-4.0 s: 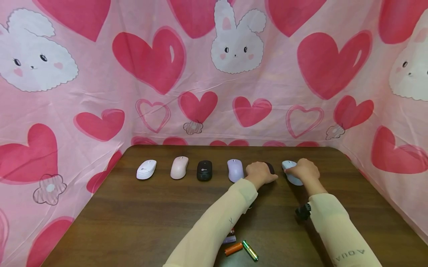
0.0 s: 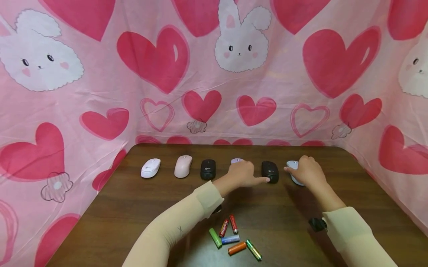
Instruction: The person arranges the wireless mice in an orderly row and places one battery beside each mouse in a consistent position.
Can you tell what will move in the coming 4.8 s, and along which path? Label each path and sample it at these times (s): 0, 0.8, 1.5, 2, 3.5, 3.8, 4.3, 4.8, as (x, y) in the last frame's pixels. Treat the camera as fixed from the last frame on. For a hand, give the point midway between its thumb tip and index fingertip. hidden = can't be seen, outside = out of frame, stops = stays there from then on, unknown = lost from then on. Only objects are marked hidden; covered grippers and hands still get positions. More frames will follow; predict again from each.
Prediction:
red battery with yellow lettering: (224, 228) (224, 228) (224, 228) (224, 228) (223, 231) (223, 230) (222, 228) (228, 216)
left hand: (260, 183) (245, 188) (235, 200) (232, 213) (224, 230) (224, 228) (223, 227) (226, 224)
right hand: (295, 169) (287, 176) (275, 183) (266, 197) (256, 258) (257, 262) stops

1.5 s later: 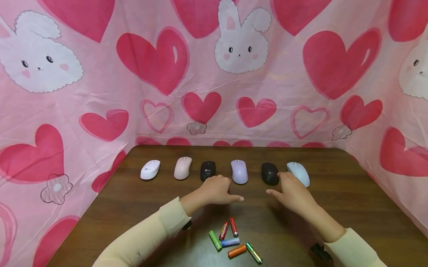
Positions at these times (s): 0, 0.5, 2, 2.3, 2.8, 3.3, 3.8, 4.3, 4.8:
red battery with yellow lettering: (224, 231) (224, 231) (223, 233) (222, 232) (222, 230) (228, 218) (227, 214) (223, 212) (212, 211)
green and gold battery: (254, 253) (254, 253) (253, 252) (253, 252) (253, 252) (253, 251) (254, 248) (257, 234) (252, 220)
left hand: (235, 201) (231, 215) (224, 232) (223, 231) (223, 229) (225, 227) (223, 222) (218, 217) (208, 216)
right hand: (275, 185) (266, 199) (256, 261) (257, 265) (257, 266) (258, 265) (262, 258) (265, 244) (259, 229)

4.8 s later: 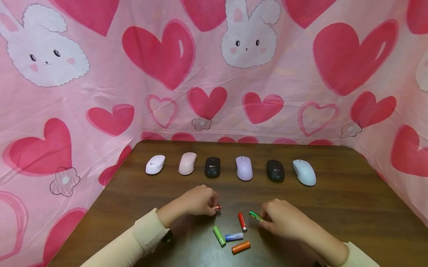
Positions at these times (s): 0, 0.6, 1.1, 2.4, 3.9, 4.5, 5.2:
red battery with yellow lettering: (217, 208) (199, 200) (182, 194) (154, 186) (144, 182) stops
green and gold battery: (257, 217) (244, 202) (237, 196) (220, 190) (211, 185) (199, 183) (192, 181)
left hand: (213, 213) (195, 206) (180, 198) (151, 189) (141, 186) stops
right hand: (263, 227) (250, 210) (241, 204) (224, 196) (215, 191) (203, 188) (195, 185)

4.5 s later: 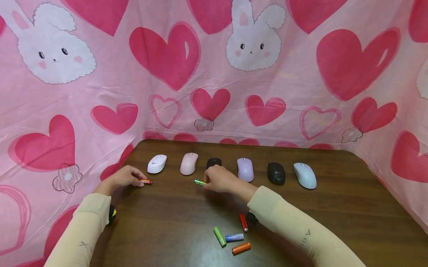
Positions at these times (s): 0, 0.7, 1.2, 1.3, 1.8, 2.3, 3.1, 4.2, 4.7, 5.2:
green and gold battery: (201, 183) (193, 181) (189, 181) stops
left hand: (143, 184) (144, 185) (143, 185) (143, 185) (143, 185) (143, 183) (148, 174) (172, 191) (181, 199) (190, 207)
right hand: (205, 188) (197, 186) (193, 187) (193, 187) (191, 188) (189, 187) (190, 187) (190, 188) (193, 189) (200, 189)

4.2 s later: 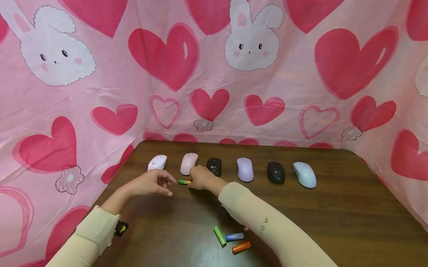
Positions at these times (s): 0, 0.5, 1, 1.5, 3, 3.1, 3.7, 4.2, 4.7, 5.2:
red battery with silver end: (245, 228) (245, 228) (245, 228) (245, 228) (245, 228) (245, 228) (245, 228) (245, 219) (247, 219) (248, 219)
left hand: (172, 191) (181, 199) (190, 206) (197, 212) (212, 226) (213, 227) (218, 231) stops
right hand: (190, 188) (193, 189) (200, 189) (209, 191) (235, 209) (236, 210) (242, 218) (243, 222) (245, 221) (247, 221)

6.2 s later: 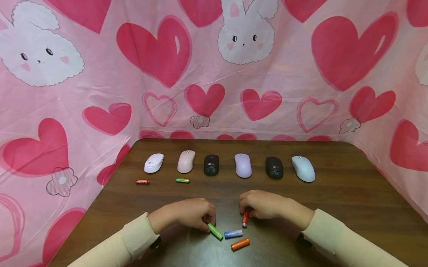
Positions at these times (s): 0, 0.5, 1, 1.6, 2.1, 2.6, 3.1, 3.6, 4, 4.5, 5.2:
lime green battery: (215, 231) (215, 224) (213, 217) (213, 203) (212, 192) (212, 186) stops
red battery with silver end: (245, 218) (246, 218) (245, 217) (250, 216) (253, 212) (255, 209) (255, 207) (256, 203) (254, 197) (254, 189) (247, 184)
left hand: (210, 233) (209, 226) (208, 219) (208, 207) (208, 194) (208, 188) stops
right hand: (247, 218) (247, 219) (249, 218) (254, 217) (258, 215) (259, 212) (260, 211) (261, 206) (259, 200) (258, 193) (252, 189)

